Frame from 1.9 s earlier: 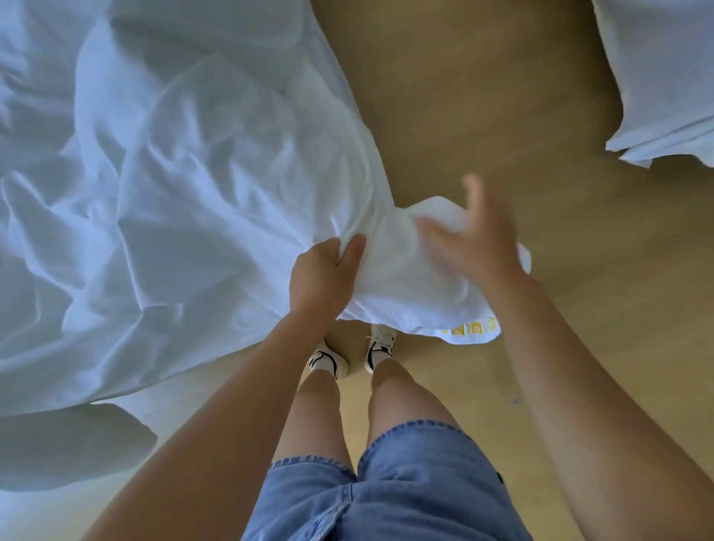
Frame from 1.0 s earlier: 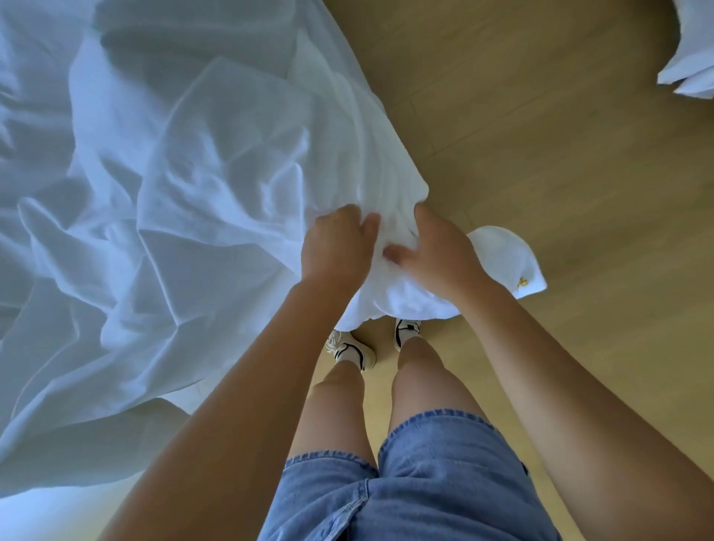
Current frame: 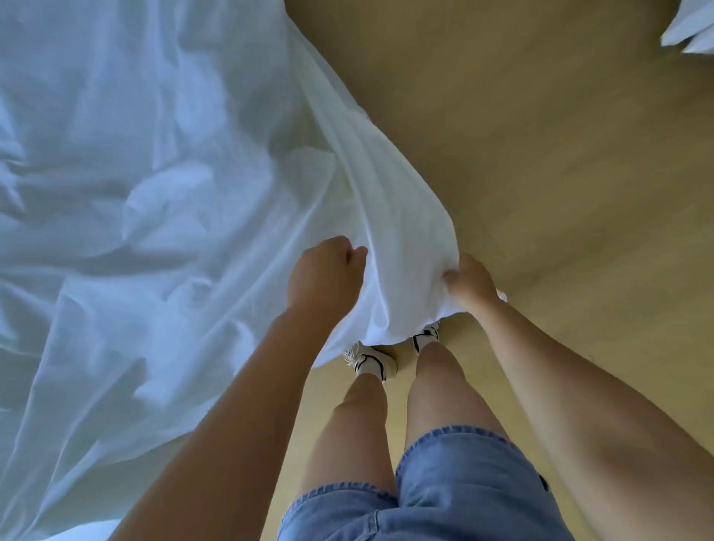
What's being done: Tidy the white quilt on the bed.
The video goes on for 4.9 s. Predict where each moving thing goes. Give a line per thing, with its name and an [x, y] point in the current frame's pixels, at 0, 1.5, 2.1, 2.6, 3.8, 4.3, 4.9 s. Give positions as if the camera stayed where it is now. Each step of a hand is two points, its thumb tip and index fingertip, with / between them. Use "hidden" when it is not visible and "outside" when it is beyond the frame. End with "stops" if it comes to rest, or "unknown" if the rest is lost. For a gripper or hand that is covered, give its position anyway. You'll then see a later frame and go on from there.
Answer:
white quilt with cover: [190, 223] [15, 101] [37, 131] [111, 158] [162, 190] [205, 172] [228, 155]
left hand: [357, 242]/[344, 269] [27, 152]/[43, 139] [216, 116]/[217, 155] [213, 112]/[224, 133] [272, 192]/[259, 195] [278, 189]/[285, 185] [250, 172]/[246, 185]
right hand: [449, 272]/[451, 265] [157, 179]/[187, 139] [191, 186]/[169, 195] [261, 120]/[296, 92] [337, 186]/[342, 190] [370, 199]/[404, 131] [414, 165]/[444, 167]

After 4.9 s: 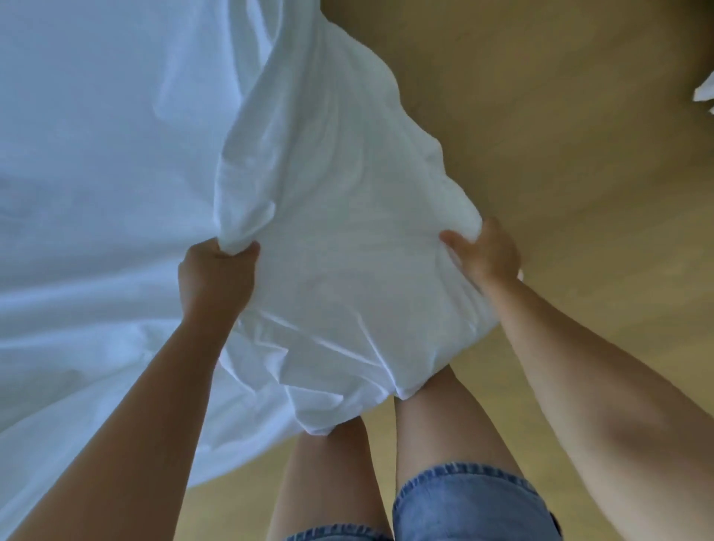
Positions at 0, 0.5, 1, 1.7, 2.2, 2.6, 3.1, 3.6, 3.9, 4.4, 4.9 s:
white quilt with cover: [223, 201] [153, 206] [71, 333] outside outside outside outside outside outside outside outside
left hand: [253, 239]/[246, 249] [215, 242]/[195, 272] [206, 448]/[210, 435] outside outside outside outside outside outside outside outside
right hand: [441, 233]/[471, 234] [259, 238]/[282, 190] [253, 434]/[251, 393] outside outside outside outside outside outside outside outside

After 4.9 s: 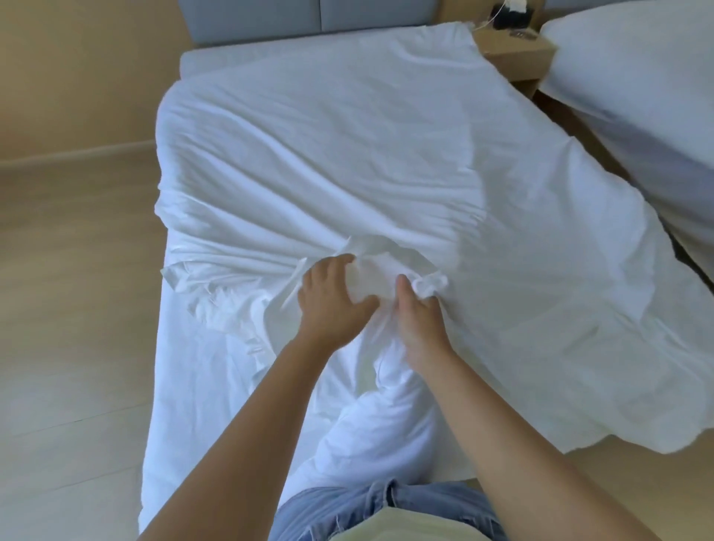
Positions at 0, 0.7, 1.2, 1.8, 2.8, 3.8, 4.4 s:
white quilt with cover: [407, 234] [402, 225] [405, 216] [402, 217] [399, 219] [401, 217] [402, 238]
left hand: [382, 295]/[355, 259] [338, 211]/[343, 226] [356, 235]/[347, 247] [379, 225]/[361, 237] [364, 239]/[343, 267] [368, 242]/[360, 283] [360, 310]/[359, 311]
right hand: [398, 276]/[388, 297] [351, 291]/[361, 317] [338, 294]/[355, 307] [357, 285]/[350, 286] [352, 276]/[340, 290] [364, 285]/[354, 297] [347, 318]/[354, 329]

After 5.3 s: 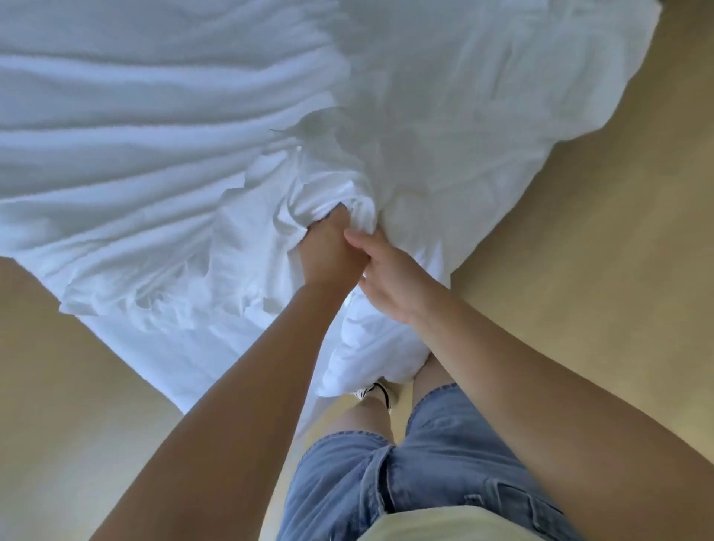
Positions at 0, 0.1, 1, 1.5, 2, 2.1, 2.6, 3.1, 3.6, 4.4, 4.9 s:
white quilt with cover: [335, 145] [322, 162] [250, 88] outside outside outside outside [231, 0] [227, 9] [234, 27] [241, 18]
left hand: [360, 231]/[348, 231] [359, 235]/[358, 231] [322, 174]/[290, 162] [264, 25]/[250, 29] outside/[223, 4] [229, 7]/[212, 7] [221, 127]/[218, 133] [226, 131]/[234, 125] [217, 130]/[249, 131] [242, 186]/[258, 200] [248, 176]/[252, 182]
right hand: [337, 235]/[337, 217] [351, 245]/[349, 224] [339, 139]/[336, 162] [271, 140]/[265, 11] outside outside [282, 130]/[280, 116] [250, 131]/[257, 132] [244, 163]/[250, 184] [260, 169]/[252, 193] [261, 151]/[249, 161]

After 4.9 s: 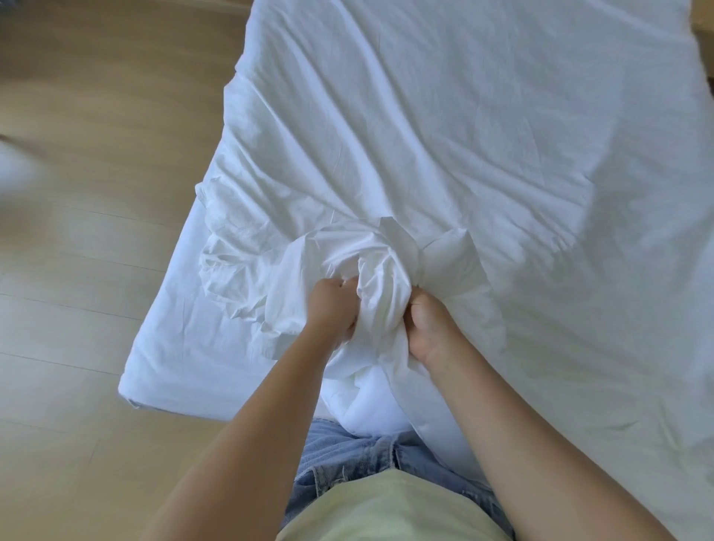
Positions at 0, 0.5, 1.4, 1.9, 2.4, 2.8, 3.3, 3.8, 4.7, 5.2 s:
white quilt with cover: [469, 229] [483, 240] [510, 256] [491, 259] [479, 250] [464, 270] [432, 291] [350, 396] [315, 384] [311, 386]
left hand: [355, 285]/[348, 299] [351, 303]/[349, 333] [326, 275]/[329, 273] [254, 341]/[261, 335] [235, 280]/[242, 276] [260, 275]/[263, 284] [227, 244]/[241, 245] outside [196, 443]/[213, 439] [268, 479]/[271, 463]
right hand: [379, 288]/[366, 283] [402, 288]/[392, 291] [535, 352]/[513, 322] [466, 243]/[442, 244] [614, 338]/[573, 290] [314, 393]/[300, 385] [324, 449]/[323, 456] [262, 528]/[260, 526] [232, 522]/[237, 531] outside

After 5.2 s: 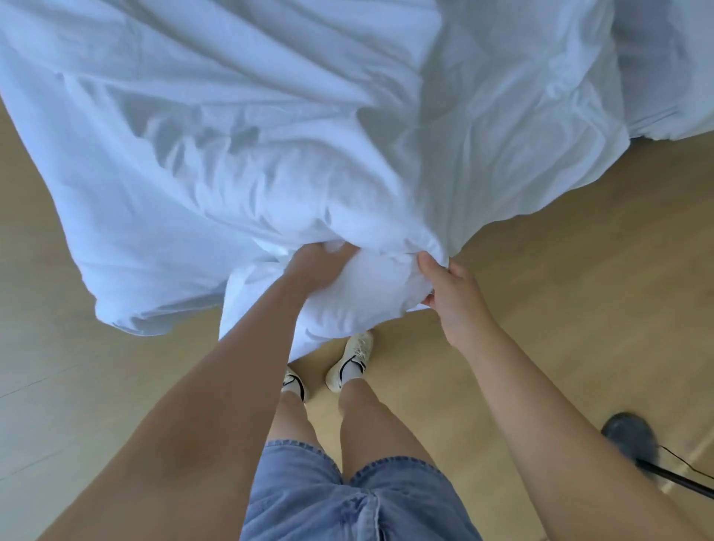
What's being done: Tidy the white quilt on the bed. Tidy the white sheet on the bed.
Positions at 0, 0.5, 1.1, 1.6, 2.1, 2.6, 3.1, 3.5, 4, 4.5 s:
white quilt with cover: [346, 128] [313, 148] [327, 205] [352, 210] [324, 170] outside stops
left hand: [352, 236]/[336, 243] [118, 317]/[119, 329] [214, 254]/[204, 240] [174, 209]/[147, 212] [258, 413]/[250, 415] outside outside outside outside outside
right hand: [418, 255]/[408, 263] [233, 336]/[267, 360] [360, 292]/[350, 306] [397, 320]/[380, 330] [332, 379]/[334, 378] outside/[30, 427] outside outside outside outside

